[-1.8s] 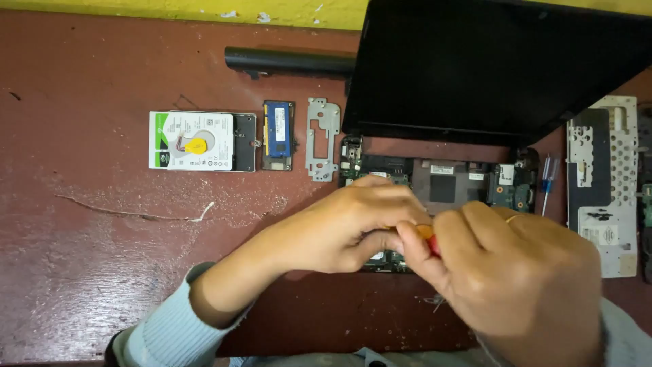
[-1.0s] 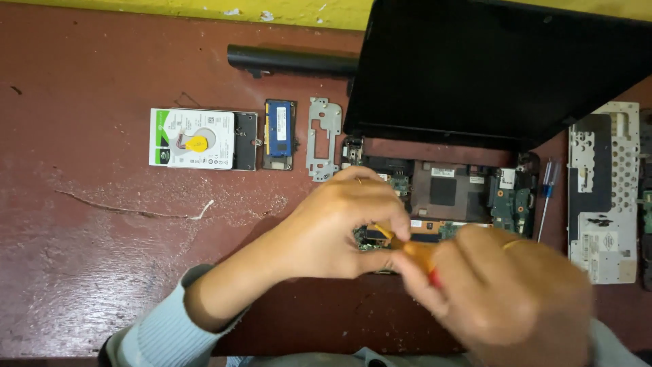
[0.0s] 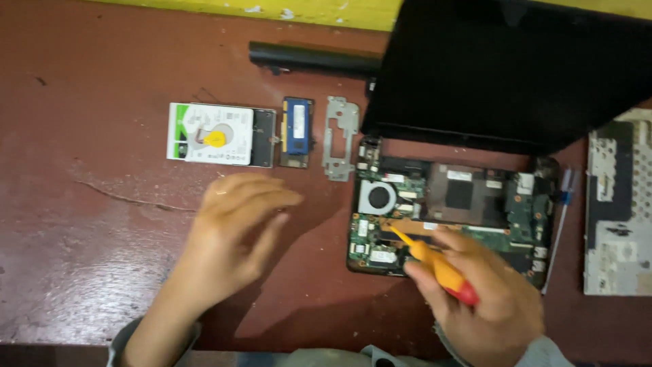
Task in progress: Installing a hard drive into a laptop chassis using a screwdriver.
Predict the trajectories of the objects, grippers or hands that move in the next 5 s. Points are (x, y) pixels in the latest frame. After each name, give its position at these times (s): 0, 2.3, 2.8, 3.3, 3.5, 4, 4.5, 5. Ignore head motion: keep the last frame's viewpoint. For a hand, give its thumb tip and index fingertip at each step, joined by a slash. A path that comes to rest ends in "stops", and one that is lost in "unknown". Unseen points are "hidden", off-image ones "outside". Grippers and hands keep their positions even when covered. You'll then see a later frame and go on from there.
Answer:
yellow screwdriver with red cap: (436, 265) (559, 332) (498, 334) (533, 349) (531, 334) (535, 316) (479, 280) (429, 273)
left hand: (285, 217)/(297, 202) (517, 358)/(482, 324) (511, 333)/(466, 309) (489, 313)/(442, 275) (477, 312)/(446, 262) (376, 280)/(382, 263) (373, 277)/(371, 255) (371, 275)/(373, 257)
right hand: (408, 268)/(442, 252) (539, 297)/(549, 323) (545, 315)/(527, 326) (544, 358)/(555, 335) (542, 309)/(525, 322) (510, 300)/(524, 284) (453, 267)/(500, 268) (412, 339)/(411, 276)

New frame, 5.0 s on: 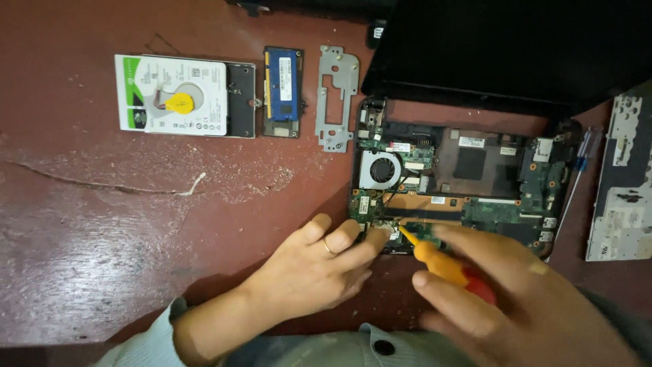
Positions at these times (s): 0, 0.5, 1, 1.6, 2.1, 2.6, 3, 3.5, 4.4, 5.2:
yellow screwdriver with red cap: (444, 265) (483, 292) (468, 286) (453, 281) (451, 286) (443, 267) (507, 259) (496, 196) (538, 268) (562, 280)
left hand: (374, 261)/(377, 243) (471, 294)/(483, 268) (446, 287)/(464, 285) (436, 269)/(462, 279) (435, 278)/(445, 284) (298, 219)/(317, 177) (253, 200)/(255, 182) (283, 190)/(287, 190) (456, 245)/(465, 238) (382, 247)/(414, 225)
right hand: (424, 334)/(427, 273) (435, 345)/(493, 272) (447, 364)/(478, 268) outside/(446, 277) outside/(437, 279) (429, 280)/(465, 261) (525, 292)/(490, 249) (531, 191)/(545, 175) (553, 257)/(511, 242) (566, 276)/(527, 257)

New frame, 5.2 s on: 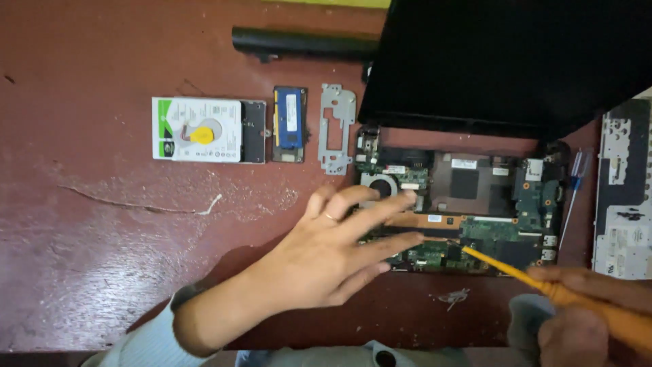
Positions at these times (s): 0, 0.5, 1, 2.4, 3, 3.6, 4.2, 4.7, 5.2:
yellow screwdriver with red cap: (570, 298) (468, 285) (450, 292) (414, 280) (417, 280) (411, 272) (534, 277) (586, 224) (584, 207)
left hand: (383, 258)/(410, 237) (355, 248)/(357, 230) (354, 243)/(356, 228) (404, 285)/(448, 262) (409, 295)/(415, 274) (397, 268)/(420, 260) (371, 276)/(381, 206) (369, 283)/(366, 200) (369, 278)/(361, 198)
right hand: (574, 292)/(535, 274) (443, 264)/(489, 274) (427, 292)/(422, 268) outside/(422, 288) (398, 333)/(458, 287) (444, 330)/(398, 273) (548, 288)/(560, 241) (574, 194)/(596, 176) (435, 261)/(404, 256)

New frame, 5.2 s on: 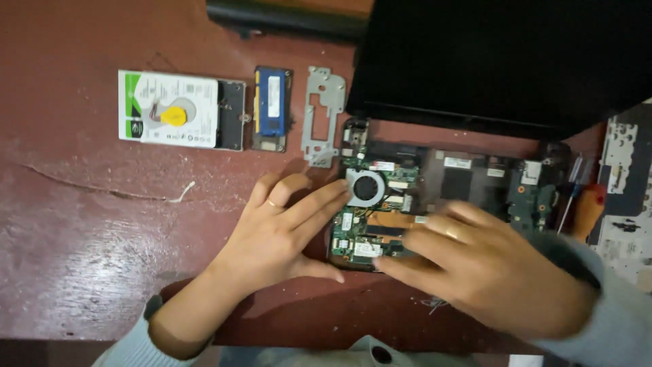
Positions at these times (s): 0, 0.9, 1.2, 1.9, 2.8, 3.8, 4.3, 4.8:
thin black antenna wire: (373, 212) (375, 232) (376, 232) (372, 232) (371, 224) (358, 223) (349, 222) hidden
left hand: (350, 278)/(346, 194) (370, 257)/(347, 240) (376, 247)/(370, 238) (364, 254)/(352, 238) (348, 258)/(337, 235) (345, 257)/(335, 240) (347, 261)/(333, 239) (350, 258)/(335, 237)
right hand: (420, 265)/(389, 258) (378, 242)/(373, 220) (380, 237)/(381, 219) (380, 241)/(398, 249) (376, 234)/(383, 237) (381, 231)/(382, 247) (362, 274)/(330, 230) (361, 243)/(376, 239)

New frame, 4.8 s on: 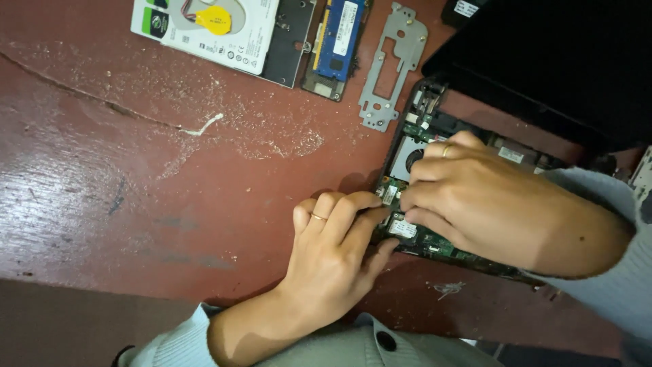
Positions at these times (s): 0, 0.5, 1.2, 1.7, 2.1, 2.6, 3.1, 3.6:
left hand: (395, 236)/(384, 211) (397, 237)/(388, 208) (396, 237)/(387, 210) (395, 236)/(386, 210) (395, 235)/(386, 211) (395, 236)/(389, 211) (400, 235)/(402, 218) (406, 242)/(425, 202)
right hand: (405, 222)/(418, 220) (405, 208)/(406, 208) (404, 214)/(411, 214) (407, 211)/(411, 215) (404, 208)/(412, 217) (411, 210)/(411, 203) (418, 218)/(419, 222) (412, 216)/(422, 223)

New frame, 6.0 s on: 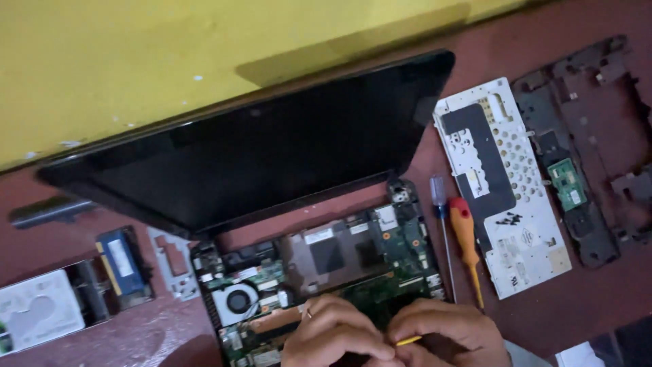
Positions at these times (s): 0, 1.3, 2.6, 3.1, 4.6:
yellow coin cell battery with wire: (407, 341) (403, 261) (397, 245) stops
left hand: (395, 345)/(394, 347) (387, 271)/(391, 263) (388, 272)/(390, 262) (384, 281)/(379, 271) (76, 333)/(32, 259)
right hand: (400, 341)/(390, 331) (408, 271)/(403, 257) (406, 280)/(420, 258) (394, 268)/(403, 261) (324, 267)/(332, 243)

